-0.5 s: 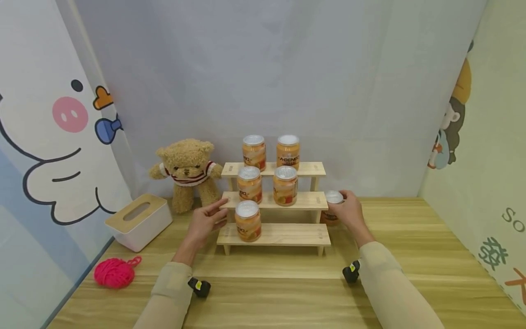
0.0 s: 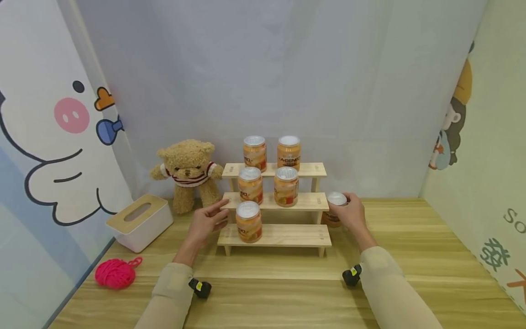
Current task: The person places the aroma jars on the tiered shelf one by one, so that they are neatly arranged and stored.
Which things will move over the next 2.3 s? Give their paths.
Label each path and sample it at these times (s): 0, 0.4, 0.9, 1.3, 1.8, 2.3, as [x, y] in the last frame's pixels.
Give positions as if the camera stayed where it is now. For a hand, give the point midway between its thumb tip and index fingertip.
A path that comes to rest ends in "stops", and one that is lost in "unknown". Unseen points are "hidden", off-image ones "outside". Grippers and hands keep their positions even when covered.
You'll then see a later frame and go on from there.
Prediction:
orange aroma jar with silver lid: [334, 210] [344, 218] [353, 214] [339, 217] [311, 227] [303, 223]
right hand: [327, 196] [334, 202] [344, 200] [330, 203] [304, 214] [297, 211]

